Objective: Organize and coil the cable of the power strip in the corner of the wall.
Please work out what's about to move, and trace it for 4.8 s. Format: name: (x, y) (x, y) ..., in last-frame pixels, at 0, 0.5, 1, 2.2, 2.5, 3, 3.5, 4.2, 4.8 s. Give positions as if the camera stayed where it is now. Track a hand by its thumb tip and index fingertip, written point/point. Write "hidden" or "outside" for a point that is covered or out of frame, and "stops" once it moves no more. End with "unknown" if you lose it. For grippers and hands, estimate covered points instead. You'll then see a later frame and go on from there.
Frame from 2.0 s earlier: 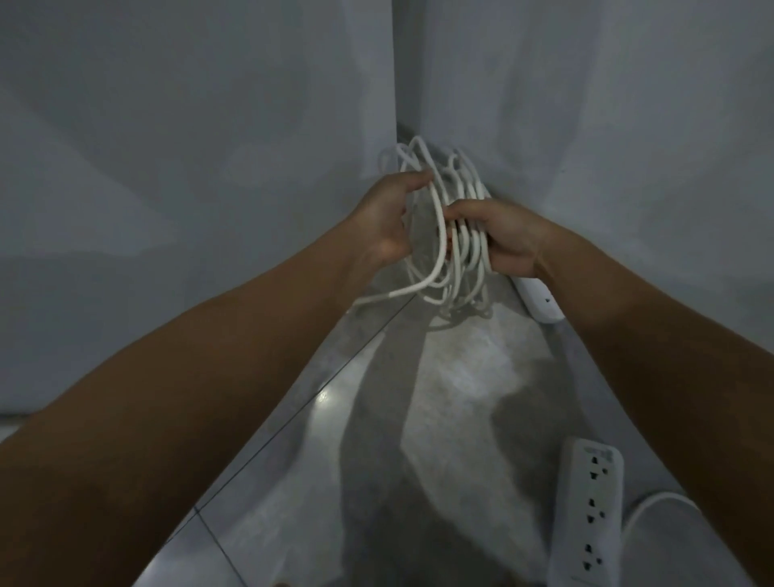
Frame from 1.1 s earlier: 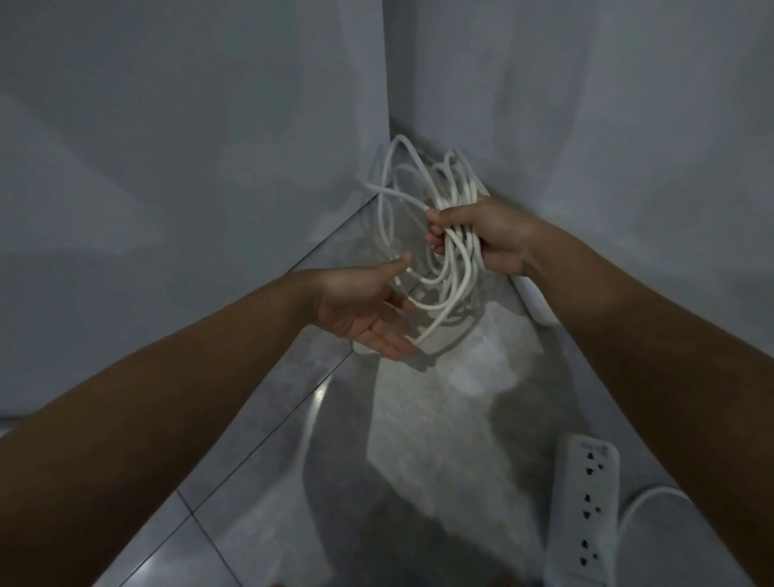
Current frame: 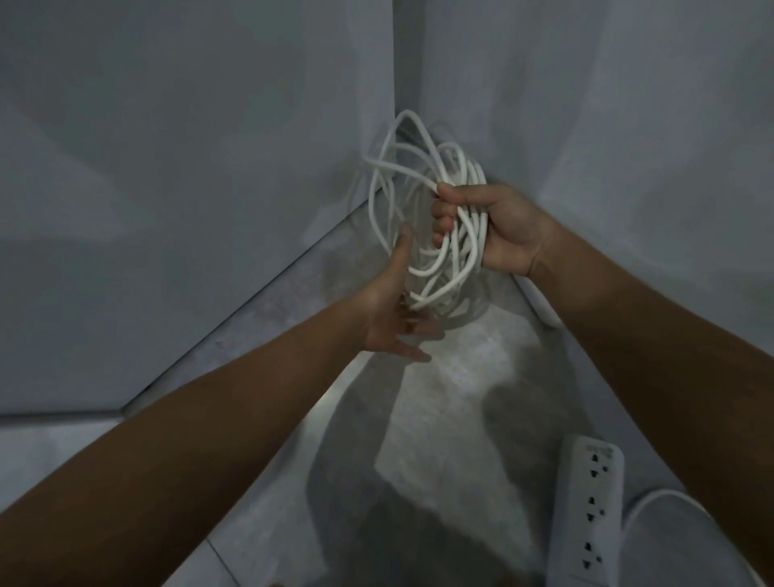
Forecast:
long white power cable with plug: (433, 220) (435, 198) (459, 200) (461, 205) (462, 213) (449, 214) (439, 225) (440, 239) (444, 222)
left hand: (403, 224)/(453, 295) (416, 324)/(425, 328) (361, 197)/(461, 224) (413, 208)/(466, 231) (394, 188)/(476, 224) (449, 229)/(456, 243) (431, 241)/(447, 251) (431, 257)/(459, 254) (456, 231)/(461, 239)
right hand: (434, 191)/(442, 200) (455, 151)/(465, 165) (496, 160)/(502, 182) (486, 173)/(496, 191) (484, 197)/(493, 212) (466, 210)/(472, 219) (466, 219)/(494, 187) (451, 251)/(441, 242) (457, 203)/(472, 220)

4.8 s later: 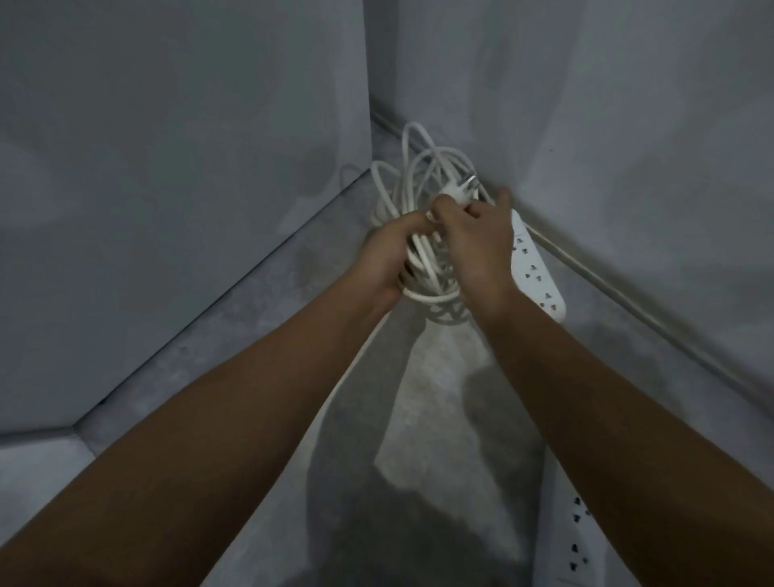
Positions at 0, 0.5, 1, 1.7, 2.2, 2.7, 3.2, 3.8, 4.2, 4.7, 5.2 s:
long white power cable with plug: (423, 218) (426, 233) (398, 266) (411, 249) (411, 231) (414, 241) (428, 244) (456, 241) (451, 255) stops
white rectangular power strip: (568, 528) (568, 528) (568, 528) (568, 528) (568, 528) (568, 528) (568, 528) (568, 528) (568, 528) (568, 528) (554, 506)
left hand: (436, 227)/(442, 236) (419, 251)/(413, 253) (386, 281)/(359, 285) (425, 269)/(438, 295) (449, 261)/(464, 297) (379, 207)/(387, 242) (427, 228)/(410, 194) (449, 260)/(410, 238) (408, 261)/(382, 224) (512, 456)/(480, 386) outside/(536, 565)
right hand: (437, 198)/(453, 215) (525, 217)/(515, 222) (451, 228)/(453, 246) (455, 201)/(457, 225) (446, 214)/(458, 172) (446, 221)/(422, 189) (452, 214)/(435, 194) (486, 318)/(480, 278) (505, 308)/(491, 255) (603, 511)/(611, 434) (602, 565)/(552, 494)

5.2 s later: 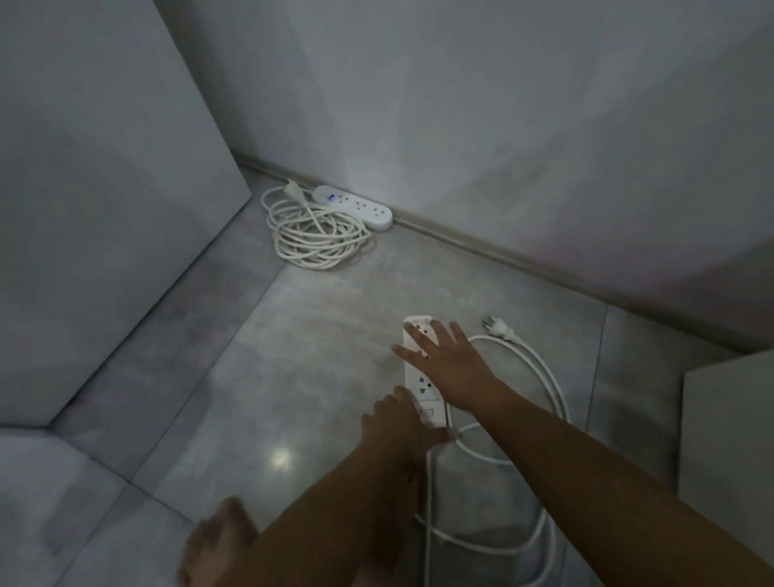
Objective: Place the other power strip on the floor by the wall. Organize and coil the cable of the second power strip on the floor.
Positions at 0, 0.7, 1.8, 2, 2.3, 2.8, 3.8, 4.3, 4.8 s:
white rectangular power strip: (423, 373) (498, 327) (562, 270) (540, 272) (528, 281) (526, 280) (538, 277) stops
shorter white power cable with plug: (502, 460) (493, 521) (490, 424) (486, 414) (487, 409) (487, 403) (446, 417) (431, 414) (441, 404)
left hand: (457, 433)/(407, 401) (477, 405)/(438, 358) (475, 272)/(464, 253) (460, 276)/(451, 259) (454, 280)/(449, 262) (486, 296)/(478, 269) (407, 368)/(387, 352) (407, 339)/(399, 344) (406, 355)/(391, 330)
right hand: (447, 385)/(406, 354) (536, 371)/(516, 313) (570, 297)/(590, 257) (546, 296)/(562, 258) (531, 301)/(550, 269) (526, 298)/(547, 275) (490, 313)/(491, 311) (410, 294)/(409, 318) (436, 258)/(423, 260)

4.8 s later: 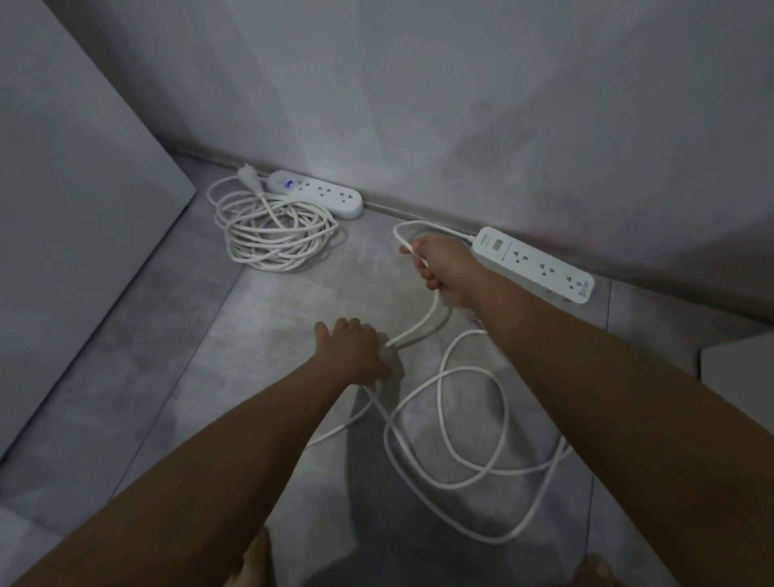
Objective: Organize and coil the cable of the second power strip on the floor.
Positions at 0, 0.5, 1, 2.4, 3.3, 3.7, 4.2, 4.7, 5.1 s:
shorter white power cable with plug: (435, 418) (448, 409) (472, 396) (459, 363) (472, 346) (463, 324) (459, 323) (463, 342) (464, 325)
left hand: (391, 366)/(372, 336) (330, 347)/(314, 316) (431, 240)/(442, 242) (384, 239)/(398, 243) (454, 353)/(468, 354) (500, 349)/(490, 333) (371, 277)/(378, 298) (378, 198)/(414, 219) (396, 381)/(374, 367)
right hand: (415, 249)/(400, 253) (479, 204)/(463, 203) (435, 238)/(432, 266) (443, 226)/(445, 241) (452, 202)/(451, 208) (450, 183)/(451, 193) (442, 217)/(445, 226) (412, 251)/(430, 263) (446, 210)/(447, 229)

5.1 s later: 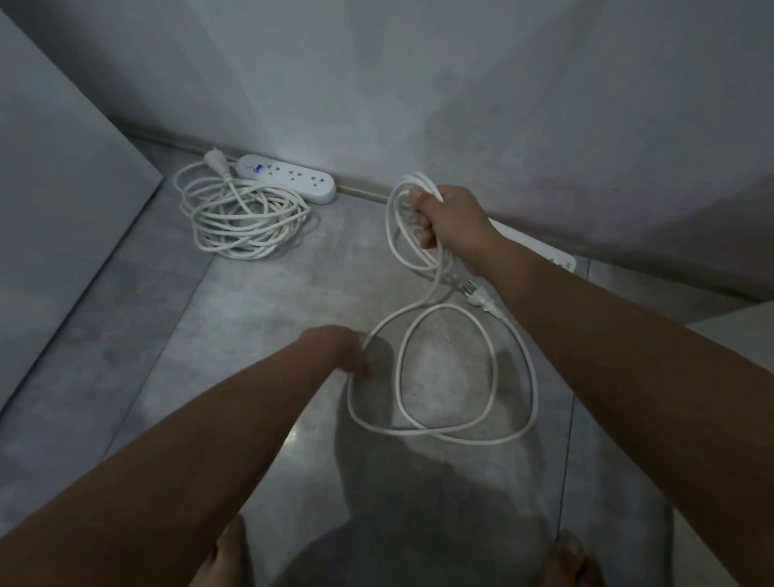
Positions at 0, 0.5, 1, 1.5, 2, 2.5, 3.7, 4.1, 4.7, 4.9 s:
shorter white power cable with plug: (435, 309) (427, 299) (425, 289) (419, 264) (424, 255) (418, 269) (417, 251) (398, 254) (406, 250) (417, 230)
left hand: (370, 367)/(350, 353) (361, 253)/(372, 256) (379, 214)/(400, 230) (448, 368)/(464, 339) (398, 332)/(388, 327) (372, 204)/(386, 219) (345, 277)/(334, 280) (345, 202)/(338, 195) (350, 237)/(354, 230) (452, 339)/(466, 314)
right hand: (413, 190)/(414, 210) (398, 195)/(406, 222) (398, 237)/(392, 239) (425, 191)/(433, 194) (431, 186)/(433, 196) (393, 223)/(392, 234) (409, 202)/(413, 210) (364, 257)/(375, 258) (393, 222)/(394, 228) (411, 187)/(411, 195)

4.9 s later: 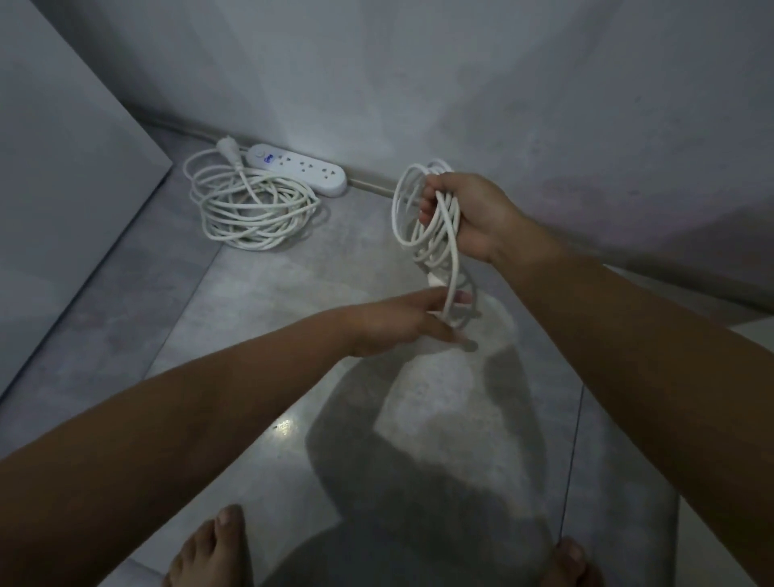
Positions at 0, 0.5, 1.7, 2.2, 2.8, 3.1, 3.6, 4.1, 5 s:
shorter white power cable with plug: (431, 228) (415, 228) (399, 234) (396, 242) (386, 245) (379, 251) (409, 261) (423, 275) (443, 286)
left hand: (462, 339)/(477, 315) (392, 289)/(396, 298) (385, 238)/(385, 239) (374, 244)/(384, 246) (368, 246)/(378, 248) (363, 255)/(362, 253) (390, 272)/(386, 275) (424, 267)/(389, 245) (438, 248)/(420, 241)
right hand: (426, 183)/(426, 191) (428, 179)/(437, 186) (421, 188)/(436, 199) (409, 205)/(413, 209) (409, 212)/(409, 217) (402, 216)/(399, 221) (428, 217)/(426, 223) (433, 243)/(432, 249) (448, 277)/(463, 268)

